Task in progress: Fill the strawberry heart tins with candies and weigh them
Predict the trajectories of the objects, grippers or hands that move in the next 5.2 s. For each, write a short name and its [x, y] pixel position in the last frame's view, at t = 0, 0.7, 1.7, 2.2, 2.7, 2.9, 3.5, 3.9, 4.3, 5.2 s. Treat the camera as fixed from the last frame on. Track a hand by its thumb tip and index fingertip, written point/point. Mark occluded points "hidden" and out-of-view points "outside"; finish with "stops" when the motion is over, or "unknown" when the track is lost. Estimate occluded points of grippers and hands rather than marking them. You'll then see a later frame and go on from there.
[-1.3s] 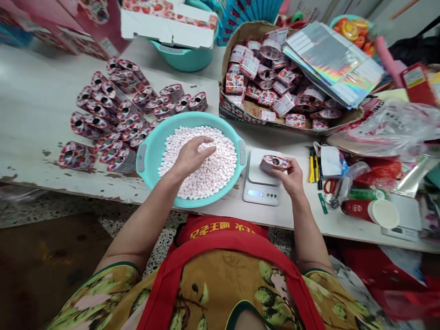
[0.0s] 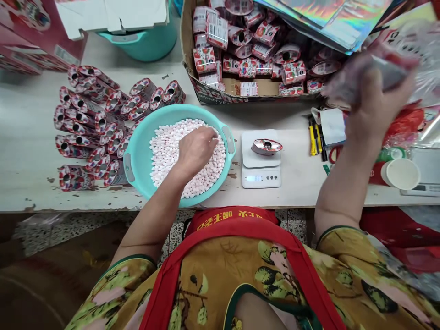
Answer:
strawberry heart tin: [267, 147] [267, 147] [122, 183] [118, 180] stops
strawberry heart tin: [368, 75] [306, 167] [283, 157] [217, 148] [196, 146] [185, 153] [186, 150] [184, 150] [187, 147] [190, 148]
left hand: [217, 144]/[218, 145] [259, 146]/[260, 145] [125, 186]/[114, 180] [201, 143]/[199, 135] unknown
right hand: [352, 80]/[375, 65] [315, 164]/[313, 158] [287, 160]/[295, 146] [218, 145]/[225, 128] [189, 153]/[195, 136] [181, 163]/[182, 148] [178, 162]/[180, 146] [175, 160]/[179, 145] [178, 158]/[179, 142] [177, 156]/[183, 142]

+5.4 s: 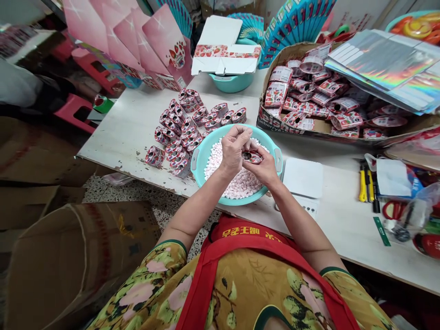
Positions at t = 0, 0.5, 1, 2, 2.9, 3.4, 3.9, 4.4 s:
strawberry heart tin: [252, 158] [262, 159] [308, 170] stops
strawberry heart tin: hidden hidden hidden [318, 105] [250, 158] [250, 159] [250, 158] [254, 158]
left hand: [254, 123]/[246, 136] [265, 138]/[255, 145] [255, 179]/[259, 165] [220, 136]/[228, 143] [240, 121]/[241, 132] [248, 123]/[244, 136] [245, 121]/[247, 139] [257, 132]/[252, 148]
right hand: [240, 160]/[244, 152] [247, 165]/[252, 153] [304, 172]/[312, 168] [321, 107]/[325, 90] [237, 164]/[240, 155] [239, 163]/[241, 158] [239, 163]/[240, 156] [240, 164]/[251, 162]

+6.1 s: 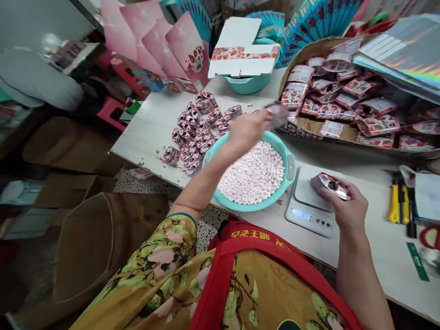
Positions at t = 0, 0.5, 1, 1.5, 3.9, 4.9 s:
strawberry heart tin: [276, 115] [174, 169] [179, 164] stops
strawberry heart tin: [331, 187] [323, 189] [323, 189] [323, 189] [272, 135] [168, 161]
left hand: [268, 123]/[264, 120] [175, 169]/[164, 170] unknown
right hand: [323, 191]/[334, 182] [357, 197]/[366, 192] [369, 211]/[378, 208] [381, 220]/[389, 218] unknown

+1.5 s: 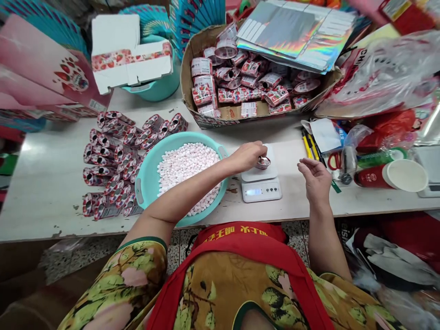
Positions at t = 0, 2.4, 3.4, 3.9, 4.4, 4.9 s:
strawberry heart tin: [262, 162] [182, 134] [93, 207] stops
strawberry heart tin: hidden hidden [229, 141] [202, 154] [191, 176] [188, 175]
left hand: [256, 158]/[261, 161] [186, 145]/[177, 130] [188, 155]/[185, 151] [195, 167]/[193, 170] [147, 147]/[165, 151] [154, 143]/[163, 155]

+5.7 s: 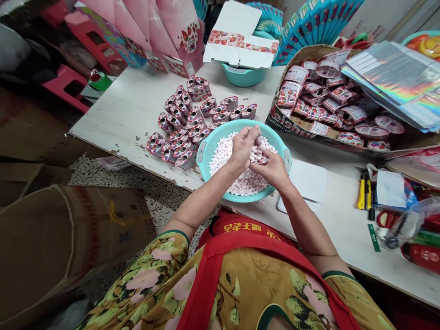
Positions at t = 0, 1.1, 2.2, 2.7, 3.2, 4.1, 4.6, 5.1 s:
strawberry heart tin: [259, 158] [265, 160] [310, 178] stops
strawberry heart tin: hidden hidden [319, 127] [347, 107] [260, 153] [262, 150] stops
left hand: [259, 115]/[256, 132] [266, 114]/[261, 133] [248, 144]/[244, 148] [240, 134]/[243, 143] [240, 104]/[249, 122] [261, 107]/[257, 126] [267, 106]/[261, 131] [266, 107]/[266, 130]
right hand: [249, 164]/[251, 155] [255, 165]/[258, 155] [312, 127]/[321, 129] [347, 110]/[360, 84] [248, 159]/[253, 144] [249, 157]/[259, 140] [249, 156]/[261, 138] [251, 154]/[262, 138]

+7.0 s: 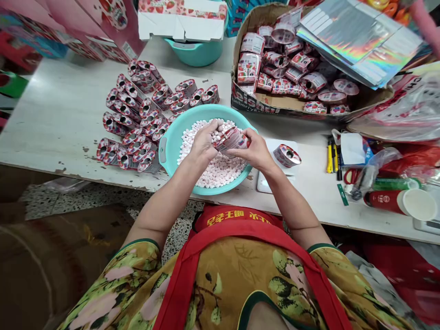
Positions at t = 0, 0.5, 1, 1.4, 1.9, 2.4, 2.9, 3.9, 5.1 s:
strawberry heart tin: [287, 155] [287, 155] [287, 155] [287, 155] [287, 155] [287, 155] [156, 111] hidden hidden
strawberry heart tin: [232, 140] [307, 159] [319, 182] [321, 184] [322, 183] [317, 178] [288, 154] stops
left hand: [221, 114]/[220, 121] [229, 140]/[229, 138] [288, 151]/[283, 151] [297, 154]/[294, 152] [273, 118]/[267, 126] [287, 157]/[287, 158] [157, 114]/[150, 124] [205, 129]/[195, 132] [290, 149]/[295, 149]
right hand: [225, 151]/[236, 141] [291, 171]/[302, 154] [307, 185]/[317, 177] [311, 186]/[320, 179] [312, 184]/[322, 177] [309, 181]/[317, 175] [285, 159]/[299, 150] [314, 164]/[315, 164] [321, 173]/[321, 172]

